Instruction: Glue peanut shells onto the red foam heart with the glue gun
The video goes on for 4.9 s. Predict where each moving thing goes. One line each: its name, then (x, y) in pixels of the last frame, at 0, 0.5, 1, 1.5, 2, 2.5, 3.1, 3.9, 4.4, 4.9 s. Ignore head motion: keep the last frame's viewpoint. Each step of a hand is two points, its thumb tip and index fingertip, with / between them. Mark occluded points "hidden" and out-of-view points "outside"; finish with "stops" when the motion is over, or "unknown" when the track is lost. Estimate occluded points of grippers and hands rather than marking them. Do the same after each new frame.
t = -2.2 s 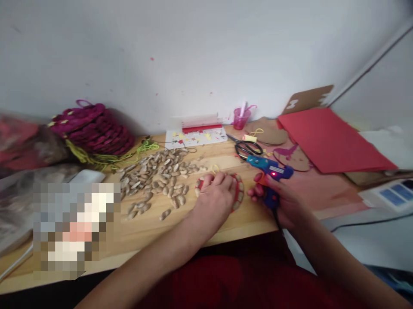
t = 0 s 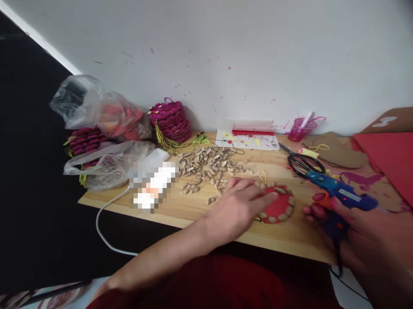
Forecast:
blue hot glue gun: (339, 194) (339, 193) (341, 194) (337, 194) (337, 193) (345, 191) (344, 189) (342, 203) (346, 207) (345, 207)
peanut shell half: hidden hidden hidden (203, 209) (209, 207) (230, 200) (252, 184) (244, 186) (249, 189) (252, 188)
left hand: (264, 203)/(275, 197) (185, 174)/(189, 169) (190, 171)/(192, 172) (203, 207)/(199, 214) (208, 207)/(208, 208) (227, 200)/(226, 201) (249, 186)/(245, 189) (243, 196)/(246, 191) (248, 190)/(247, 192) (249, 190)/(248, 191)
right hand: (334, 193)/(321, 188) (323, 198)/(325, 198) (323, 201)/(322, 199) (322, 201)/(320, 201) (321, 200)/(318, 199) (334, 195)/(321, 196) (332, 191)/(319, 194) (328, 206)/(317, 208) (334, 210)/(320, 212) (331, 210)/(319, 212)

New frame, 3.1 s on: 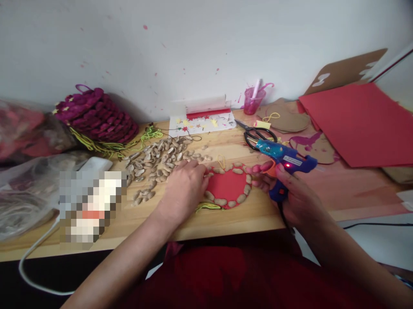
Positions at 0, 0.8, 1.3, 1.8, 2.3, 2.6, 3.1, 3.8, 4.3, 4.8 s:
blue hot glue gun: (285, 160) (283, 175) (287, 178) (286, 178) (287, 178) (286, 177) (287, 177) (283, 182) (281, 211) (273, 216)
peanut shell half: (210, 172) (201, 176) (206, 178) (209, 177) (195, 171) (202, 175) (210, 177) (209, 177) (211, 188) (208, 193)
left hand: (206, 175)/(203, 179) (202, 187)/(203, 181) (205, 180)/(205, 182) (206, 179)/(206, 181) (194, 171)/(191, 180) (201, 177)/(203, 180) (208, 179)/(208, 182) (208, 177)/(209, 177) (211, 194)/(207, 191) (207, 199)/(207, 193)
right hand: (274, 165)/(266, 169) (272, 181)/(264, 184) (277, 183)/(267, 188) (275, 184)/(266, 188) (275, 184)/(266, 188) (275, 186)/(267, 188) (274, 185)/(266, 188) (272, 190)/(262, 190) (275, 232)/(268, 243) (264, 239)/(248, 237)

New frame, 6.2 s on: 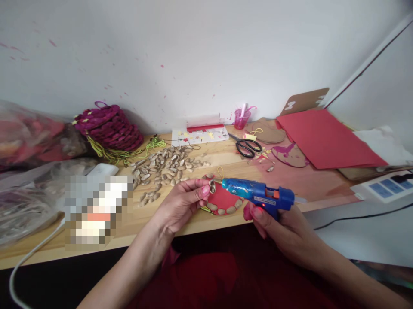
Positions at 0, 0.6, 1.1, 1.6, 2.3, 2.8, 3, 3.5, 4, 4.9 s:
blue hot glue gun: (258, 194) (259, 201) (258, 202) (260, 199) (262, 193) (261, 174) (259, 170) stops
peanut shell half: (212, 186) (208, 181) (208, 181) (208, 180) (207, 178) (210, 180) stops
left hand: (211, 189)/(210, 187) (208, 185)/(201, 185) (208, 185)/(203, 184) (209, 183)/(202, 184) (208, 182)/(203, 183) (206, 180)/(212, 181) (208, 181)/(214, 182) (208, 179)/(210, 180) stops
right hand: (253, 207)/(258, 226) (253, 216)/(252, 227) (252, 217)/(255, 231) (252, 212)/(262, 234) (255, 205)/(255, 218) (256, 177)/(248, 185) (255, 175)/(248, 182) (254, 175)/(246, 181) stops

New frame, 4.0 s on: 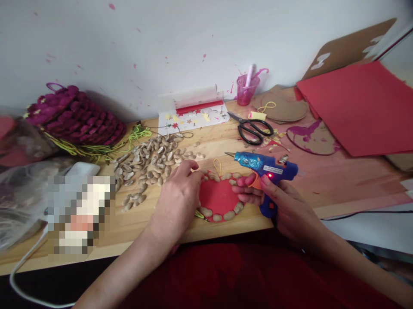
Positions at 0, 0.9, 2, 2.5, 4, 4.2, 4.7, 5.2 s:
blue hot glue gun: (266, 169) (266, 170) (265, 169) (266, 171) (283, 172) (281, 171) (281, 172) (279, 173)
left hand: (199, 178)/(203, 179) (197, 177)/(202, 179) (188, 182)/(200, 172) (197, 198)/(209, 180) (222, 213)/(208, 183) (225, 220)/(208, 185) (223, 220)/(210, 184) (214, 222)/(210, 183)
right hand: (259, 176)/(249, 182) (257, 175)/(251, 182) (259, 176)/(249, 182) (259, 176)/(249, 183) (266, 183)/(263, 181) (263, 183)/(262, 181) stops

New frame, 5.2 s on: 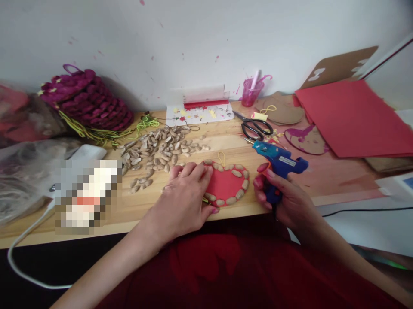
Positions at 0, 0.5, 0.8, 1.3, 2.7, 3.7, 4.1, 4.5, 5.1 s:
blue hot glue gun: (279, 161) (279, 161) (278, 161) (277, 154) (271, 133) (279, 149) (283, 154) (280, 155) (278, 156)
left hand: (217, 206)/(215, 171) (215, 202)/(213, 173) (214, 200)/(213, 171) (214, 192)/(214, 166) (209, 190)/(216, 165) (211, 192)/(215, 165) stops
right hand: (265, 169)/(262, 171) (265, 170)/(262, 171) (264, 170)/(260, 171) (264, 163)/(260, 166) (255, 142)/(251, 147) (265, 155)/(263, 157) (268, 160)/(265, 161) (264, 161)/(266, 159) (260, 164)/(263, 162)

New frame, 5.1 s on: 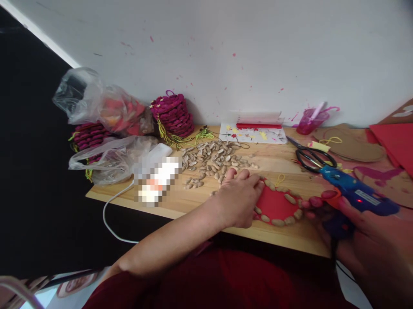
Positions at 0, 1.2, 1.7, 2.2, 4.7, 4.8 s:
blue hot glue gun: (355, 194) (352, 191) (352, 192) (344, 192) (346, 193) (347, 194)
left hand: (258, 212)/(262, 186) (237, 194)/(240, 194) (241, 198)/(238, 202) (239, 215)/(241, 216) (236, 205)/(236, 206) (263, 207)/(266, 209)
right hand: (328, 196)/(331, 196) (334, 199)/(326, 197) (334, 197)/(326, 197) (322, 197)/(316, 198) (325, 198)/(320, 200) (327, 199)/(320, 200)

